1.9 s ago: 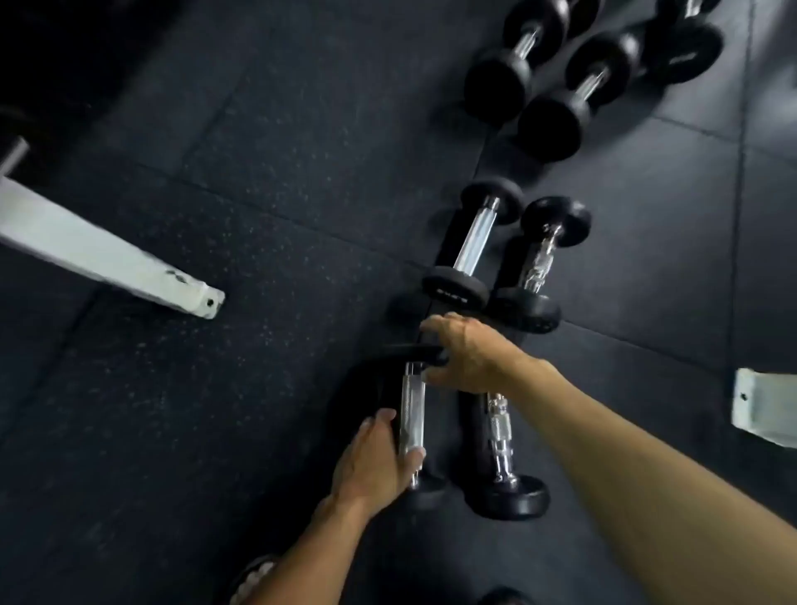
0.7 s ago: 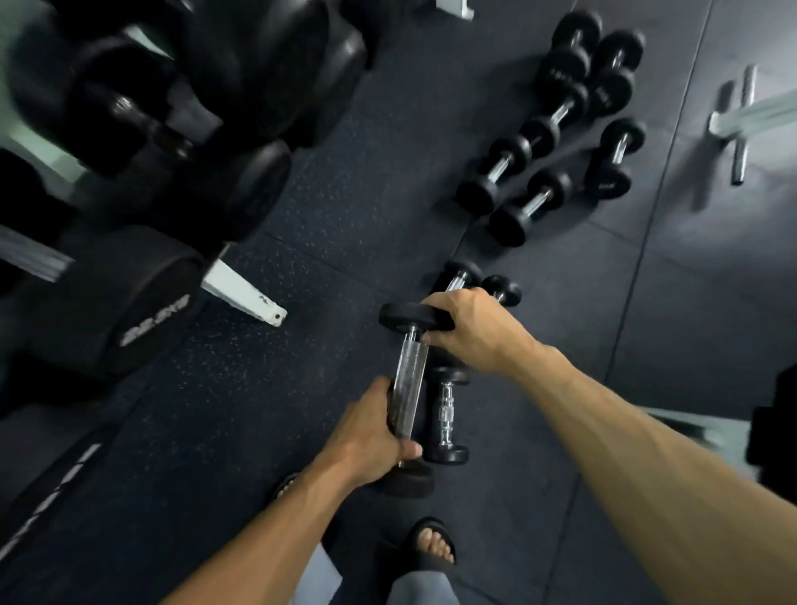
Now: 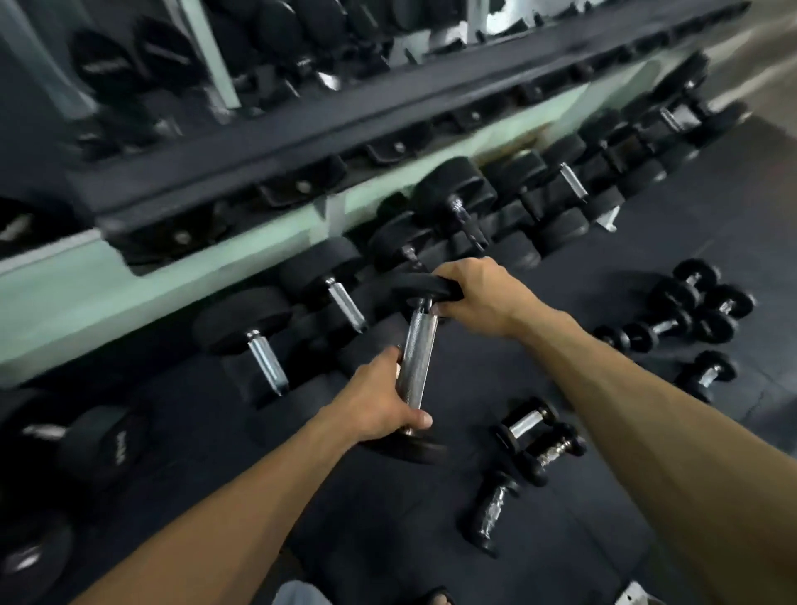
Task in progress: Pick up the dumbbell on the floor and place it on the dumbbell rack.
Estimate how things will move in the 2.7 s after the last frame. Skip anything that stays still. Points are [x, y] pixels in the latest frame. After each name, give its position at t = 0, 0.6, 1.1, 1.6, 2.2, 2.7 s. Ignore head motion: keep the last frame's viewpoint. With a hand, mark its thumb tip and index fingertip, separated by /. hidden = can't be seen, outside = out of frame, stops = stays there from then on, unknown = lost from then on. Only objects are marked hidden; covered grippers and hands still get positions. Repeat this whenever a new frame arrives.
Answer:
small black dumbbell with straight chrome handle: [416, 362] [160, 165] [115, 137] [124, 159] [105, 134] [80, 125]
left hand: [434, 421]/[409, 369] [208, 230]/[188, 190] [165, 185]/[130, 161] [169, 196]/[136, 181] [136, 156]/[111, 134] [250, 205]/[247, 174]
right hand: [435, 307]/[437, 296] [185, 115]/[186, 103] [121, 97]/[117, 91] [128, 126]/[121, 118] [128, 98]/[121, 77] [281, 151]/[291, 128]

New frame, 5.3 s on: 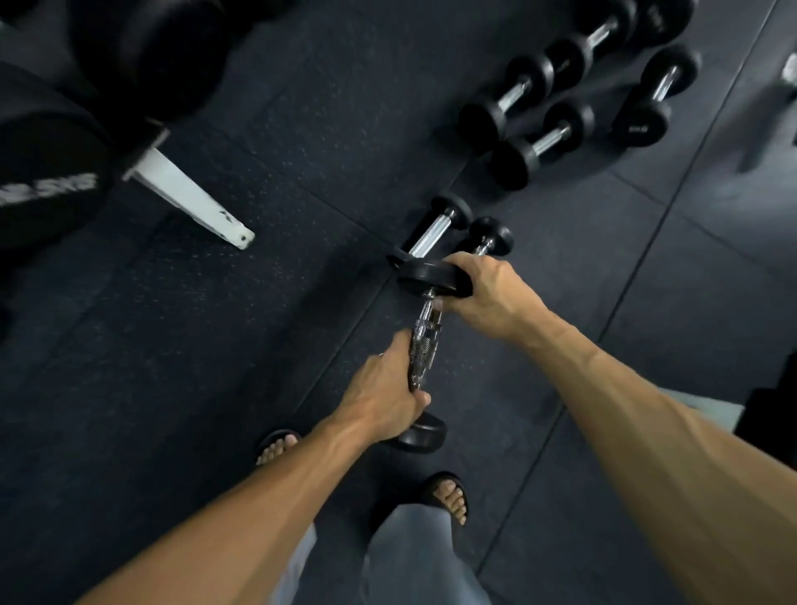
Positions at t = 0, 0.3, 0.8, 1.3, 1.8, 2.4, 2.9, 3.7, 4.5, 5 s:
small black dumbbell with contoured chrome handle: [423, 351] [339, 233] hidden hidden hidden hidden hidden hidden hidden hidden
left hand: [428, 392]/[421, 342] [394, 348]/[366, 243] unknown
right hand: [434, 301]/[436, 278] [378, 162]/[382, 118] unknown

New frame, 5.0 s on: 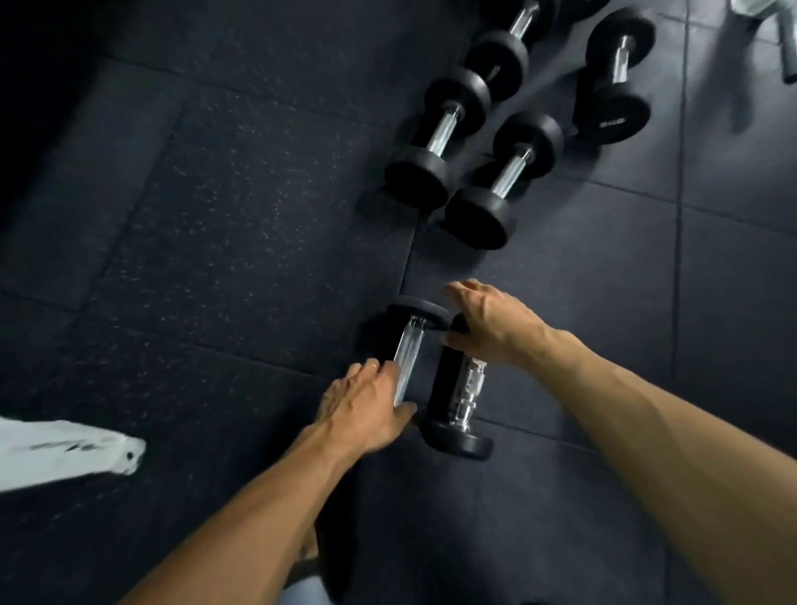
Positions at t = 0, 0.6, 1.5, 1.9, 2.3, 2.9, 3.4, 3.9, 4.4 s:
small black dumbbell with straight chrome handle: [405, 364] [405, 361] [481, 496] hidden hidden hidden hidden hidden hidden
left hand: [418, 400]/[396, 369] [412, 408]/[400, 367] outside/[442, 451] unknown
right hand: [443, 339]/[446, 295] [419, 330]/[419, 314] [502, 256]/[489, 188] unknown

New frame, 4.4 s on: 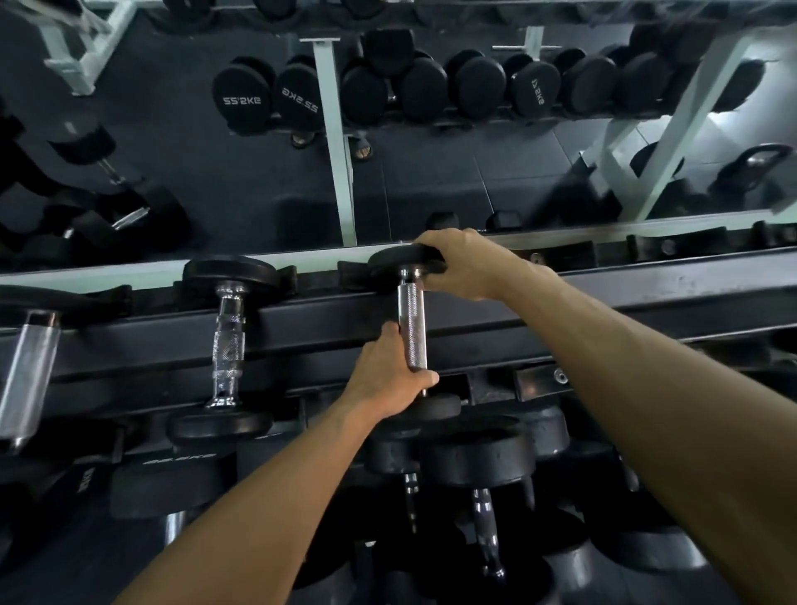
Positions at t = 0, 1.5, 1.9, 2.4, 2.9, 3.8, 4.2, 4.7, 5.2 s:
small black dumbbell with contoured chrome handle: outside outside outside outside outside outside outside [762, 527] [618, 313]
left hand: [436, 377]/[406, 341] outside outside outside outside outside outside [727, 580]/[696, 529] [621, 361]/[596, 340]
right hand: [419, 280]/[413, 260] outside outside outside outside outside outside outside [625, 258]/[609, 227]

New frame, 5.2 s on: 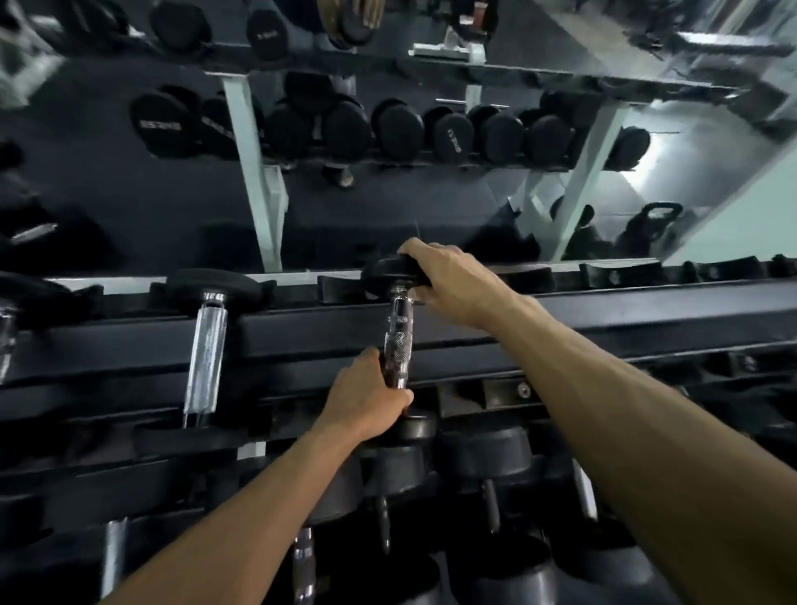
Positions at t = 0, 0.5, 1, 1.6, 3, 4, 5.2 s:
left hand: [409, 392]/[393, 370] [401, 383]/[387, 367] [402, 384]/[387, 367] [428, 417]/[412, 373] outside outside outside
right hand: [413, 290]/[401, 260] [396, 292]/[383, 268] [391, 292]/[381, 268] [451, 346]/[459, 296] outside outside outside

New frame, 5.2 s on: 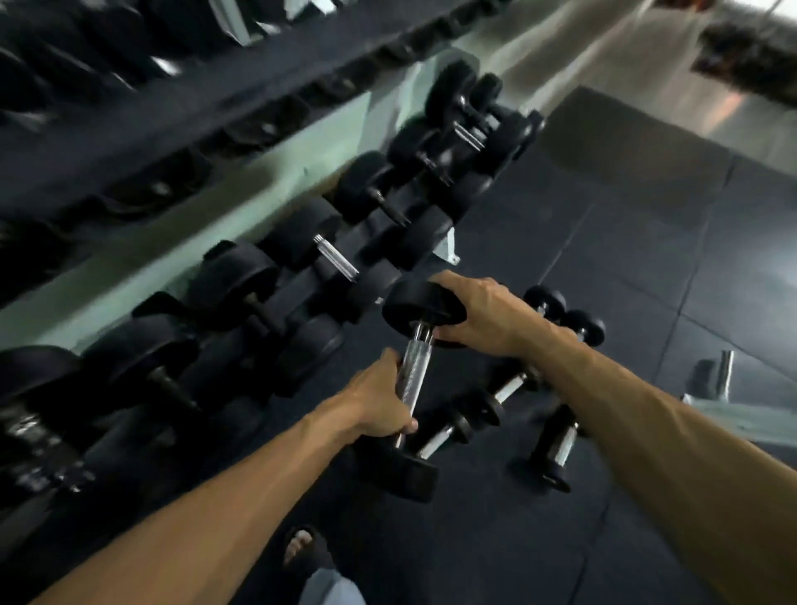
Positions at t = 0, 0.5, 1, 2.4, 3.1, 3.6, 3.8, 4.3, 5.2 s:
medium black dumbbell with thick heads: [410, 380] [206, 180] [99, 87] [83, 92] [16, 41] hidden hidden hidden hidden
left hand: [417, 423]/[405, 369] [238, 231]/[213, 179] [139, 125]/[89, 94] [126, 121]/[86, 114] [165, 119]/[159, 99] [427, 313]/[421, 292] [457, 394]/[451, 375] [432, 442]/[429, 422] [426, 461]/[434, 435]
right hand: [429, 330]/[422, 290] [216, 125]/[202, 85] [91, 40]/[57, 9] [67, 61]/[34, 33] [194, 75]/[186, 44] [446, 281]/[451, 257] [483, 351]/[483, 330] [455, 417]/[463, 396] [455, 426]/[459, 407]

